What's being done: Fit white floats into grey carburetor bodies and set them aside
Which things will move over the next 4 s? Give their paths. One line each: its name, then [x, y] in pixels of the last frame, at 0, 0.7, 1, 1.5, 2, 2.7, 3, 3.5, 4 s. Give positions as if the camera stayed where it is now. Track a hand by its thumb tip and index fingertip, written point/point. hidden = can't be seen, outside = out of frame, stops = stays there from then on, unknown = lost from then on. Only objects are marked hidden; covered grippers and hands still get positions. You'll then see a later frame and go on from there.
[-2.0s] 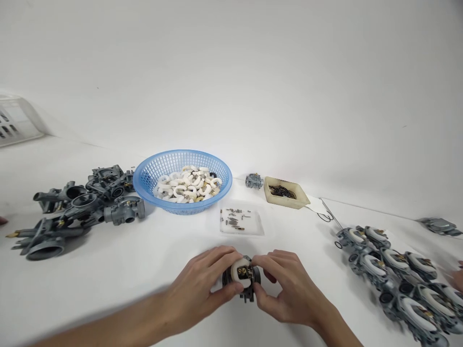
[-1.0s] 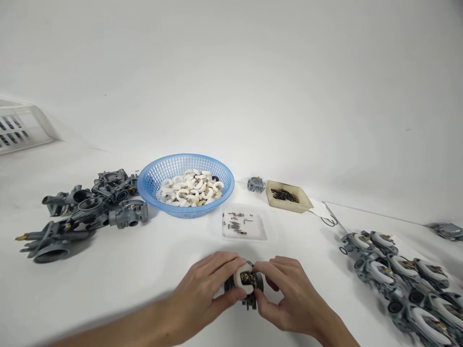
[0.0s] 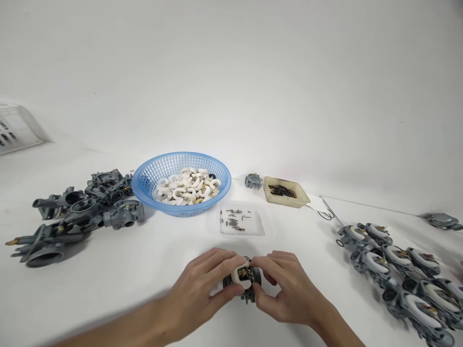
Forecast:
left hand: [240, 285]/[248, 262] [235, 286]/[243, 259] [237, 283]/[245, 263] [233, 296]/[243, 262] [234, 293]/[242, 262] [237, 291]/[247, 261] stops
right hand: [262, 281]/[252, 274] [262, 281]/[251, 269] [262, 280]/[252, 269] [262, 285]/[252, 267] [262, 283]/[251, 268] [265, 293]/[256, 263] [264, 297]/[252, 266] [267, 280]/[257, 250] [267, 288]/[253, 254]

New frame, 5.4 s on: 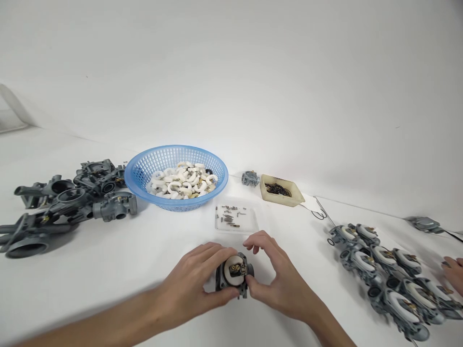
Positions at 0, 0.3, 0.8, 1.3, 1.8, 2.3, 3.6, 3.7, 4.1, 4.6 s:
right hand: [254, 275]/[245, 249] [254, 273]/[243, 252] [253, 275]/[243, 253] [254, 284]/[242, 254] [255, 282]/[243, 248] [254, 274]/[243, 244] [254, 274]/[241, 250] [254, 274]/[241, 252] [255, 276]/[239, 258] [255, 277]/[240, 260]

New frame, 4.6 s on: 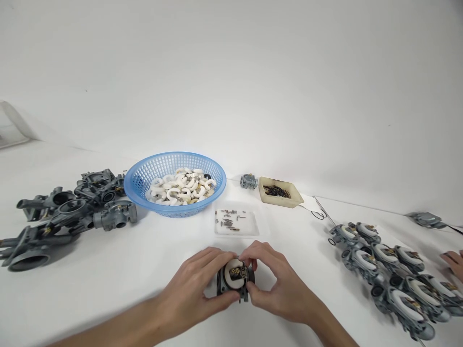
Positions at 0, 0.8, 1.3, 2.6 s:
right hand: [255, 280]/[239, 264] [254, 280]/[240, 266] [255, 281]/[239, 266] [250, 294]/[236, 262]

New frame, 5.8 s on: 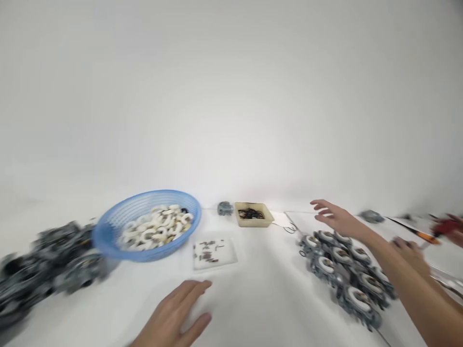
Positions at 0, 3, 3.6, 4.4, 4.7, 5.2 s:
grey carburetor body without float: [18, 267] [93, 232] [212, 292] [199, 308] [202, 309] [203, 310]
left hand: [200, 316]/[210, 284] [84, 244]/[84, 237] [202, 300]/[202, 299] [195, 342]/[202, 289] stops

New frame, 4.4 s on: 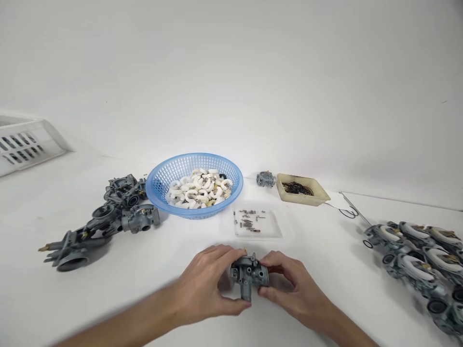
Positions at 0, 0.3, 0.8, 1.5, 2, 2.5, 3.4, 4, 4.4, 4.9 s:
grey carburetor body without float: [249, 275] [251, 276] [251, 277] [255, 296] [257, 287] [256, 293] [252, 307] [252, 309] [241, 301] [246, 298]
left hand: [244, 302]/[250, 256] [244, 303]/[252, 258] [244, 301]/[253, 258] [260, 303]/[253, 285] [255, 310]/[252, 279] [245, 325]/[234, 291] [247, 340]/[230, 304] [243, 342]/[235, 298] [236, 324]/[232, 291] [248, 335]/[248, 281]
right hand: [262, 287]/[263, 272] [264, 290]/[265, 275] [267, 291]/[261, 259] [259, 318]/[260, 263] [262, 307]/[263, 263] [267, 320]/[261, 264] [255, 342]/[245, 276] outside/[256, 277] [263, 333]/[254, 283] [267, 336]/[256, 283]

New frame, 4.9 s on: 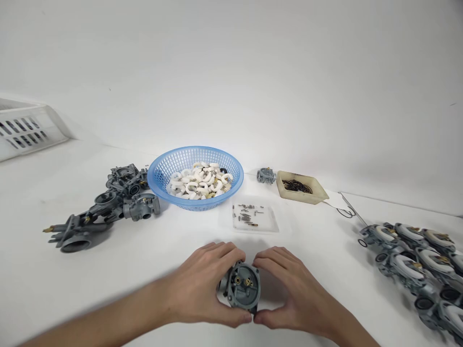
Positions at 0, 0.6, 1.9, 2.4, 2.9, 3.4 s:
grey carburetor body without float: [241, 286] [247, 287] [244, 285] [239, 276] [237, 269] [247, 287]
left hand: [241, 319]/[244, 271] [234, 311]/[246, 252] [224, 307]/[252, 258] [225, 291]/[236, 247] [233, 302]/[243, 259] [224, 305]/[267, 262]
right hand: [260, 322]/[251, 273] [272, 299]/[260, 249] [251, 325]/[243, 262] [265, 300]/[257, 251] [252, 290]/[244, 255] [267, 312]/[254, 267]

